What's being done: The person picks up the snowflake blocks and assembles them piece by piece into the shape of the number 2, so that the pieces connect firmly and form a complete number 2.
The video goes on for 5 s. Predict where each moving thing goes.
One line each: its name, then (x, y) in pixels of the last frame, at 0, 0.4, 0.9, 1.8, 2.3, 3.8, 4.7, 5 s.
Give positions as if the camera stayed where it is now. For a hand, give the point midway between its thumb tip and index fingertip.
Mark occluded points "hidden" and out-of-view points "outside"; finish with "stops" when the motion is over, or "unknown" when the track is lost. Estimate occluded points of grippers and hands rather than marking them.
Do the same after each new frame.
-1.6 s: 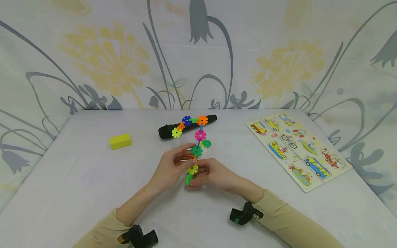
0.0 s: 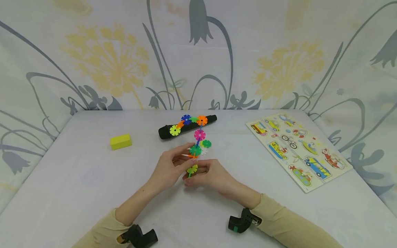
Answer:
multicolored snowflake block assembly: (195, 150) (195, 150) (198, 150) (203, 146) (202, 145) (199, 139) stops
dark green snowflake block: (207, 144) (207, 144) hidden hidden hidden (188, 173) stops
left hand: (197, 152) (197, 151) (199, 152) (200, 160) (200, 159) (198, 154) stops
right hand: (187, 174) (190, 171) (204, 153) (210, 145) (209, 144) (190, 174) stops

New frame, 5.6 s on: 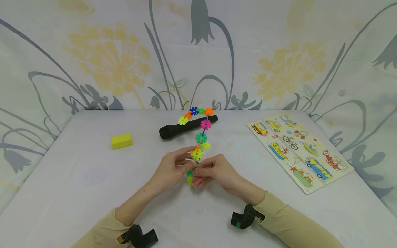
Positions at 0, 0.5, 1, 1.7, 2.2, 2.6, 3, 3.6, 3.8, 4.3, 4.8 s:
yellow-green snowflake block: (206, 145) (206, 145) (206, 145) (206, 145) (208, 148) (206, 154) (197, 166) (196, 164) (196, 162) (194, 164) (193, 166)
right hand: (194, 172) (193, 171) (198, 165) (207, 146) (210, 148) (208, 155) (199, 168) stops

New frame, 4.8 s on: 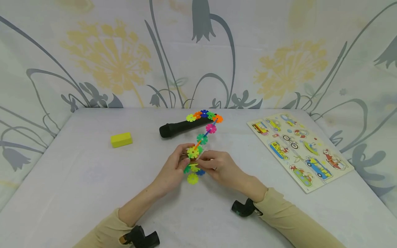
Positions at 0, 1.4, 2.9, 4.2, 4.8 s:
white snowflake block: hidden (206, 149) (205, 160) (199, 164) (199, 167)
right hand: (199, 166) (208, 149) (209, 157) (201, 161) (201, 164)

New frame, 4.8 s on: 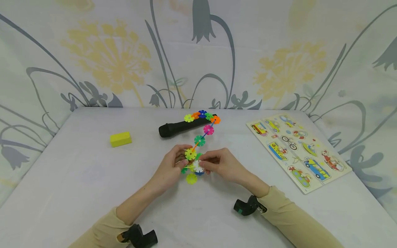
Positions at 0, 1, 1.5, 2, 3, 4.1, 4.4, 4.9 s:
green snowflake block: (198, 156) (198, 156) (198, 156) (202, 158) (204, 160) (207, 162) stops

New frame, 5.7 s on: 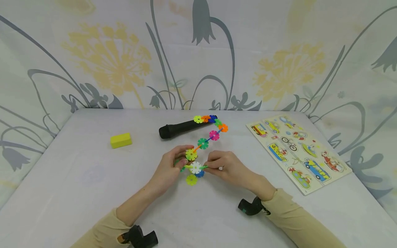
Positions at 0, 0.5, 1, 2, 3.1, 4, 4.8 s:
multicolored snowflake block assembly: (203, 143) (201, 142) (203, 143) (195, 134) (196, 136) stops
white snowflake block: (196, 167) (194, 167) (196, 166) (191, 159) (192, 160) stops
green snowflake block: (204, 167) (203, 166) (204, 165) (201, 159) stops
left hand: (192, 153) (190, 153) (191, 153) (185, 147) stops
right hand: (206, 171) (204, 169) (205, 168) (198, 157) (209, 160) (211, 158) (213, 158)

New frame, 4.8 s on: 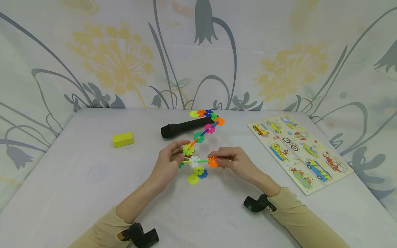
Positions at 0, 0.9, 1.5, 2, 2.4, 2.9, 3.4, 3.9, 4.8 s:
yellow-green snowflake block: (198, 171) (198, 171) (198, 171) (198, 171) (198, 171) (198, 170) (209, 169) (219, 163) (218, 160)
right hand: (215, 158) (211, 160) (210, 158) (213, 152) (209, 159) (203, 170) (211, 170) (221, 165) (219, 164)

